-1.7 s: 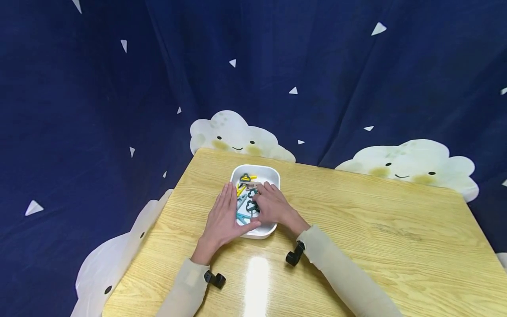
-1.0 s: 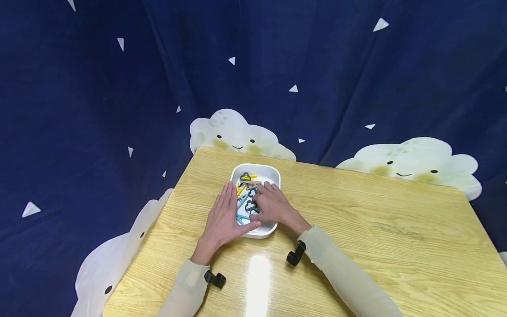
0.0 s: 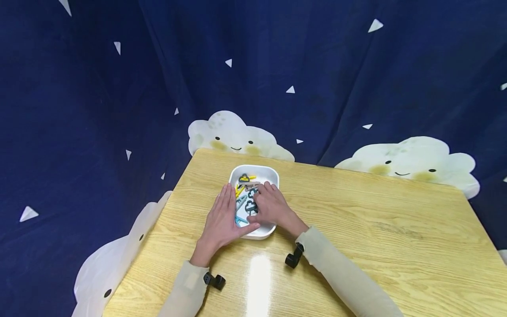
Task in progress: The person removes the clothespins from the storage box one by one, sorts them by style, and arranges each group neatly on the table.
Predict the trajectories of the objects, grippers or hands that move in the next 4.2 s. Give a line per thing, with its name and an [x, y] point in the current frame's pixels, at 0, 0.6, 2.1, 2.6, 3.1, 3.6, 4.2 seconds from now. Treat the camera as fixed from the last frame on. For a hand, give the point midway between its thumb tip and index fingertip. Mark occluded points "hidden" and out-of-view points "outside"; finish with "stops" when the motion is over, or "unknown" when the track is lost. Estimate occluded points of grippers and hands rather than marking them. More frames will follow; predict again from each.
dark green cloud-shaped clip: [250, 207] [252, 202] [284, 180] [297, 182] [303, 184] stops
right hand: [255, 211] [255, 204] [287, 184] [299, 185] [305, 188] stops

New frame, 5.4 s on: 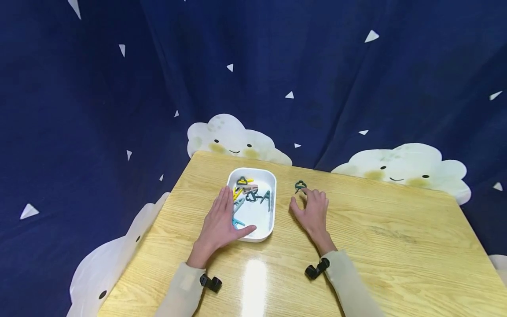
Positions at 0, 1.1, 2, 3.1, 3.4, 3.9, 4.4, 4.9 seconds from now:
right hand: [299, 194] [253, 193] [256, 199] [252, 201] [254, 205] [256, 206] [255, 208] [252, 202]

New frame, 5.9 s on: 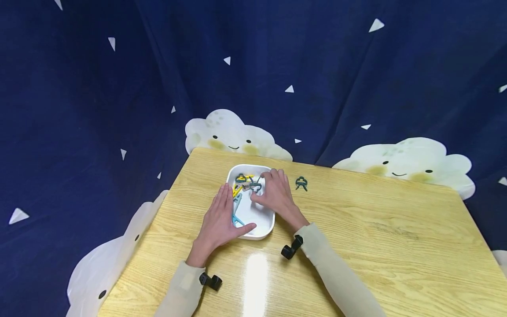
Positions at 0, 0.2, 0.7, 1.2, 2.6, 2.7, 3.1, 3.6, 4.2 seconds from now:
dark green cloud-shaped clip: [256, 186] [260, 185] [270, 181] [285, 178] [317, 184] stops
right hand: [260, 186] [264, 185] [274, 182] [288, 178] [320, 184] stops

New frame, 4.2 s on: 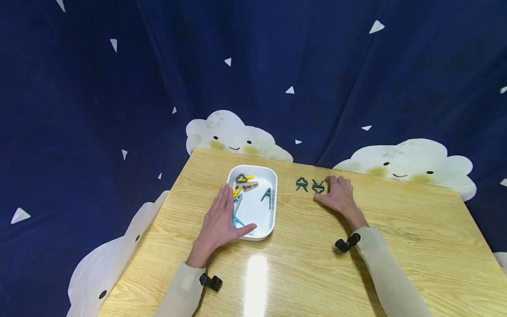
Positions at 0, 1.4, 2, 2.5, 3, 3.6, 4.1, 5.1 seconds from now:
dark green cloud-shaped clip: [241, 179] [241, 179] [241, 179] [240, 181] [245, 185] [247, 187] stops
right hand: [323, 187] [259, 183] [253, 187] [245, 181] [250, 188] [251, 193] [251, 190] [252, 195]

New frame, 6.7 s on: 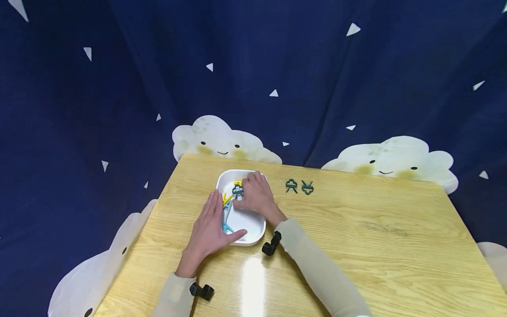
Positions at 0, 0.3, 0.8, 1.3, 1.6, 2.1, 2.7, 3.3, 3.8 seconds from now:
dark green cloud-shaped clip: [238, 191] [239, 190] [242, 184] [253, 180] [261, 178] [275, 177] [288, 179] [299, 182] [308, 183]
right hand: [243, 195] [243, 194] [245, 188] [255, 184] [263, 183] [277, 181] [291, 183] [302, 186] [311, 187]

